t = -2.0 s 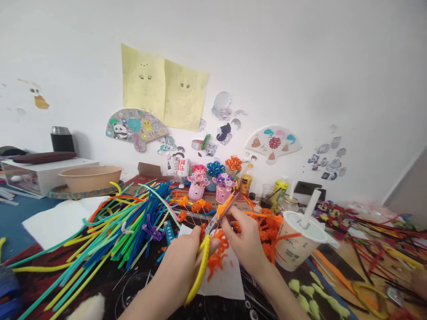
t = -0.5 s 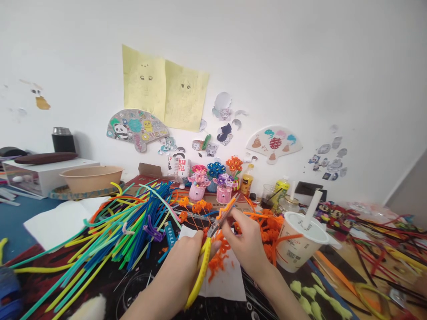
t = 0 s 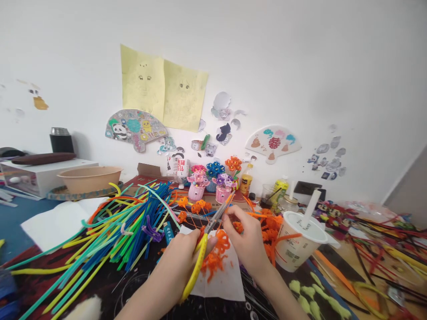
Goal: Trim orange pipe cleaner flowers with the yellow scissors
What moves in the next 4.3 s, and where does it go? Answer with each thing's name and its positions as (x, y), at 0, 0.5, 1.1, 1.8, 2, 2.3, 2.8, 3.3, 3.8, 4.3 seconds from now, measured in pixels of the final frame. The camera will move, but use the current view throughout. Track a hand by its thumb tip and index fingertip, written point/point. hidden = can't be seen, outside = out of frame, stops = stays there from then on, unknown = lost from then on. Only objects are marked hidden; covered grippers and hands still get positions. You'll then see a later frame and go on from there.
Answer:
yellow-handled scissors: (208, 229) (191, 221) (180, 220) (184, 213) (179, 211) (167, 205) (165, 203) (166, 203) (167, 198) (183, 221)
orange pipe cleaner flower: (222, 241) (238, 229) (237, 241) (220, 310) (224, 288) (217, 252) (223, 245) (213, 265) (237, 239) hidden
left hand: (212, 238)/(202, 256) (183, 230)/(176, 222) (162, 230)/(170, 220) (205, 226)/(198, 227) (203, 224)/(193, 223) (194, 214)/(182, 216) (192, 212)/(185, 217) (196, 218)/(184, 217) (177, 206)/(164, 203) (181, 228)/(170, 221)
right hand: (225, 217)/(225, 226) (248, 200)/(249, 210) (239, 204)/(240, 214) (205, 251)/(209, 267) (206, 243)/(211, 257) (206, 239)/(206, 236) (211, 228)/(212, 235) (206, 234)/(204, 246) (225, 213)/(221, 223) (245, 217)/(245, 229)

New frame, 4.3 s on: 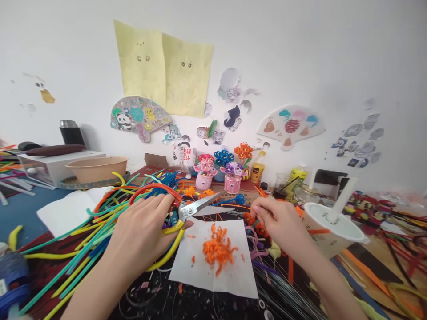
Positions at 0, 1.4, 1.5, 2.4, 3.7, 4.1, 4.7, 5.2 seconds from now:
yellow-handled scissors: (186, 212) (194, 217) (194, 217) (186, 209) (198, 215) (206, 224) (208, 228) (209, 229)
orange pipe cleaner flower: hidden hidden hidden (286, 218) (346, 213) (336, 186) (337, 187) (340, 187)
left hand: (184, 219)/(172, 212) (185, 222)/(178, 216) (183, 223)/(178, 215) (197, 219)/(178, 234) (200, 227)/(193, 224) (205, 239)/(193, 239) (210, 245)/(194, 244) (210, 244)/(192, 244)
right hand: (257, 208)/(256, 221) (257, 216)/(258, 230) (257, 215)/(258, 229) (297, 187)/(264, 185) (269, 190)/(262, 202) (269, 192)/(273, 205) (271, 192)/(277, 206) (273, 192)/(278, 206)

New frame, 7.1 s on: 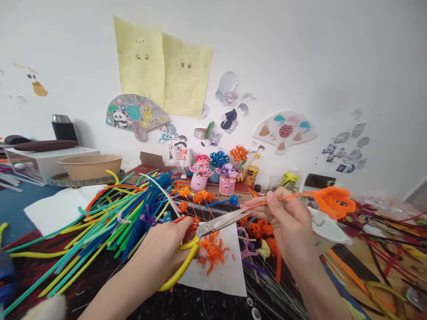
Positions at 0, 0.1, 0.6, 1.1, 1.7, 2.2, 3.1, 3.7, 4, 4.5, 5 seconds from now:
yellow-handled scissors: (202, 229) (202, 229) (201, 229) (200, 229) (200, 229) (200, 229) (194, 219) (195, 217) (196, 218) (203, 229) (203, 233)
orange pipe cleaner flower: (333, 202) (332, 201) (331, 198) (331, 198) (331, 198) (329, 198) (315, 212) (280, 185) (283, 181) (279, 176) (275, 175)
left hand: (198, 245)/(187, 244) (199, 245)/(188, 243) (198, 243)/(187, 242) (198, 246)/(186, 244) (200, 246)/(186, 245) (199, 244)/(184, 245) (194, 231)/(181, 231) (193, 231)/(186, 232) (197, 233)/(187, 237) (201, 247)/(193, 243) (202, 247)/(193, 245)
right hand: (267, 193)/(270, 206) (265, 194)/(269, 206) (265, 193)/(272, 207) (266, 194)/(270, 205) (265, 194)/(270, 207) (265, 194)/(265, 208) (257, 193)/(257, 204) (253, 194)/(252, 206) (252, 196)/(250, 205) (254, 196)/(259, 210) (254, 198)/(259, 209)

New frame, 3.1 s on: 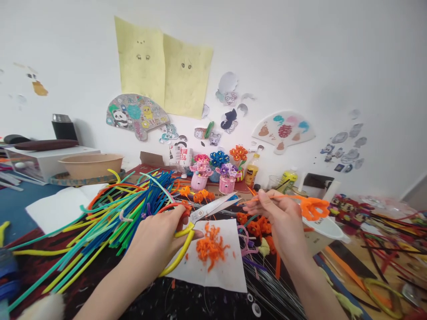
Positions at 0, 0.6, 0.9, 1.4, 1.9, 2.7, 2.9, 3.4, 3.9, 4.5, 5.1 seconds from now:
yellow-handled scissors: (195, 217) (196, 215) (197, 216) (204, 227) (204, 231) stops
orange pipe cleaner flower: (314, 209) (279, 183) (283, 179) (279, 173) stops
left hand: (196, 229)/(183, 229) (195, 229)/(188, 229) (199, 231)/(189, 234) (202, 244)/(194, 240) (204, 244)/(194, 243) (203, 247)/(191, 246) (202, 247)/(190, 246) (204, 249)/(191, 243) (204, 251)/(190, 245) (205, 251)/(190, 246) (202, 245)/(189, 242)
right hand: (257, 191)/(257, 201) (253, 192)/(252, 203) (252, 193)/(251, 203) (255, 193)/(259, 207) (254, 195)/(259, 207) (256, 196)/(260, 207) (257, 194)/(260, 207) (256, 194)/(264, 207) stops

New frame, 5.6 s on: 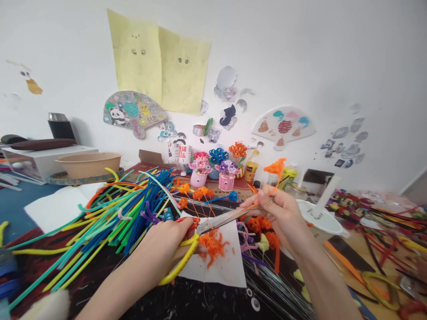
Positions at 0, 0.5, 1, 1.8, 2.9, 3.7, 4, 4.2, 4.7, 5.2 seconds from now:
yellow-handled scissors: (202, 228) (202, 229) (201, 229) (202, 223) (200, 223) (200, 223) (199, 219) (195, 215) (199, 222) (200, 223)
orange pipe cleaner flower: (275, 167) (276, 167) (277, 167) (281, 169) (287, 172) (283, 172) (289, 172) (291, 172) (286, 171) (287, 171)
left hand: (202, 245)/(187, 243) (201, 246)/(188, 240) (203, 246)/(189, 243) (202, 240)/(188, 236) (198, 235)/(185, 236) (200, 237)/(184, 240) (199, 236)/(181, 238) (193, 231)/(185, 230) (199, 238)/(185, 237) (199, 236)/(186, 238)

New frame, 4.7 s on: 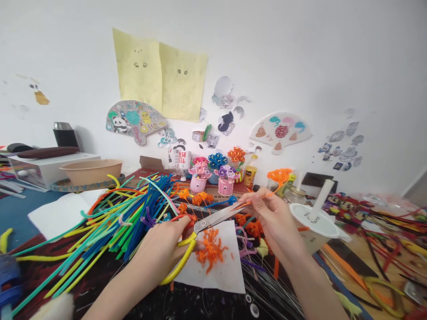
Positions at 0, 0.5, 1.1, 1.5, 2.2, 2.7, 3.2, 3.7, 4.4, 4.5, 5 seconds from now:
orange pipe cleaner flower: (280, 176) (281, 176) (279, 177) (274, 178) (273, 180) (275, 184) (276, 183) (275, 183) (271, 185) (271, 188) (263, 189)
left hand: (199, 243)/(185, 242) (199, 241)/(186, 243) (200, 241)/(181, 247) (199, 243)/(184, 246) (199, 245)/(186, 245) (200, 249)/(188, 248) (199, 245)/(183, 245) (200, 249)/(188, 248) (202, 250)/(185, 251) (203, 249)/(185, 250) (199, 242)/(181, 245)
right hand: (254, 192)/(253, 206) (255, 193)/(253, 206) (253, 193)/(250, 205) (252, 192)/(248, 205) (245, 196)/(244, 205) (249, 198)/(248, 203) (252, 196)/(250, 202) (250, 199)/(249, 207) (249, 200)/(249, 210) (249, 199)/(248, 207) (253, 196)/(246, 202)

